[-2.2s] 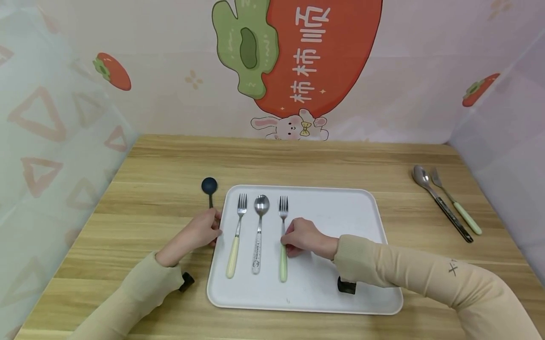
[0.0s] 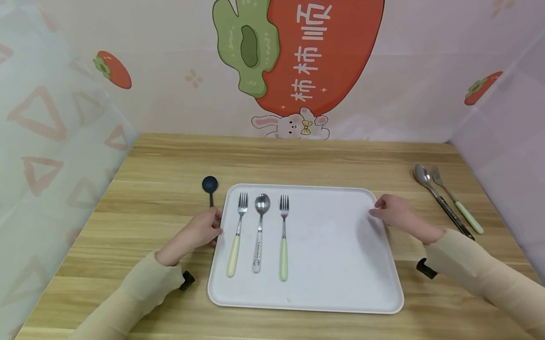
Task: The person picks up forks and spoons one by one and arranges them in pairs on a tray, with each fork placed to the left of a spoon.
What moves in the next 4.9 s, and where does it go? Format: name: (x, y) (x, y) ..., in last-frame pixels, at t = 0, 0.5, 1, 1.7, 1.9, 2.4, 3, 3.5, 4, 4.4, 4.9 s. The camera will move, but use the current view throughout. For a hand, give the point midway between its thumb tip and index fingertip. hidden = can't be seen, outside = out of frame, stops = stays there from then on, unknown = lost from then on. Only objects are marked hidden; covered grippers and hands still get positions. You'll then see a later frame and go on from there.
black spoon: (211, 206) (211, 206) (211, 206) (212, 208) (212, 207) (208, 208) (211, 206) (225, 208) (238, 211) (248, 214) (266, 224)
left hand: (218, 226) (217, 225) (211, 217) (205, 209) (206, 211) (201, 214) (205, 210) (219, 214) (231, 217) (240, 221) (256, 231)

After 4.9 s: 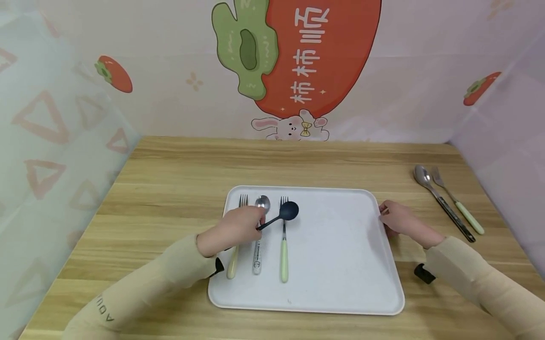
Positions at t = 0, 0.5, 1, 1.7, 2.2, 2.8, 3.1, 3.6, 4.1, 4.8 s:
black spoon: (266, 225) (275, 230) (287, 237) (292, 236) (300, 235) (302, 235) stops
left hand: (256, 232) (266, 237) (281, 243) (289, 234) (294, 226) (299, 228) (303, 231) (305, 231) (307, 237) (297, 254)

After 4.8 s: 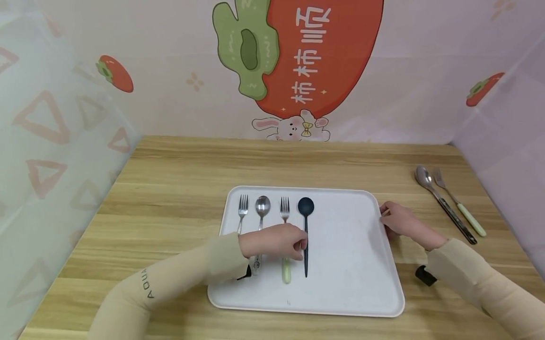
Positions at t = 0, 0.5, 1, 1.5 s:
left hand: (297, 256) (294, 255) (271, 233) (244, 223)

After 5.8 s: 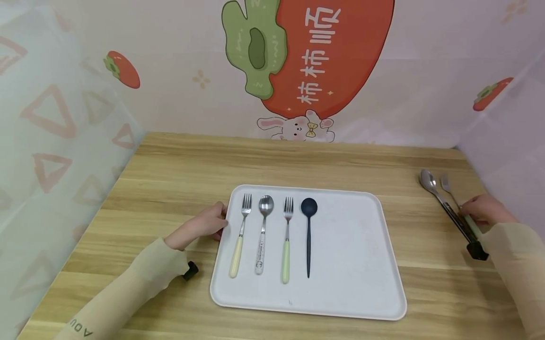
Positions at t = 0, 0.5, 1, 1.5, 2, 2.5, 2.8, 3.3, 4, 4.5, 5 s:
fork with pale green handle: hidden hidden (447, 205) (424, 206) (410, 211) (397, 218) (389, 221) (378, 226) (366, 234) (354, 238) (343, 243)

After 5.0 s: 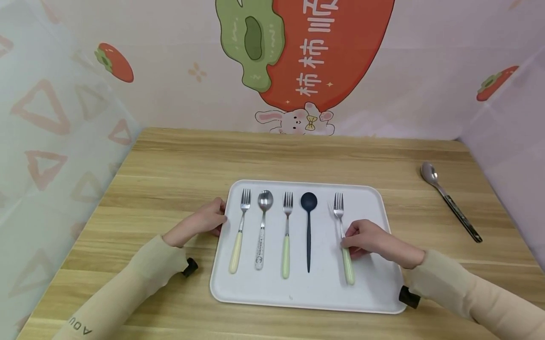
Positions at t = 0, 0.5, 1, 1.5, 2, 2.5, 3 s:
right hand: (341, 245) (335, 246) (332, 245) (332, 246) (335, 244) (353, 232) (369, 222)

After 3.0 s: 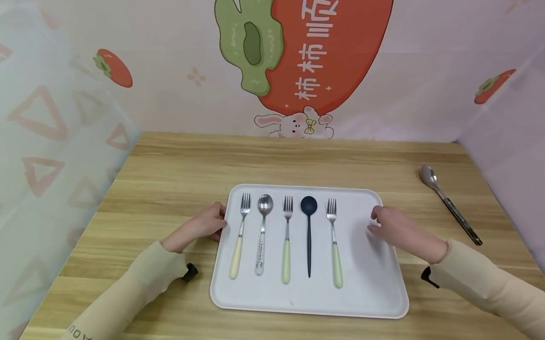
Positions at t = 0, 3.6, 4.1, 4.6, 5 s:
steel spoon with dark handle: (449, 203) hidden hidden (435, 211) (430, 213)

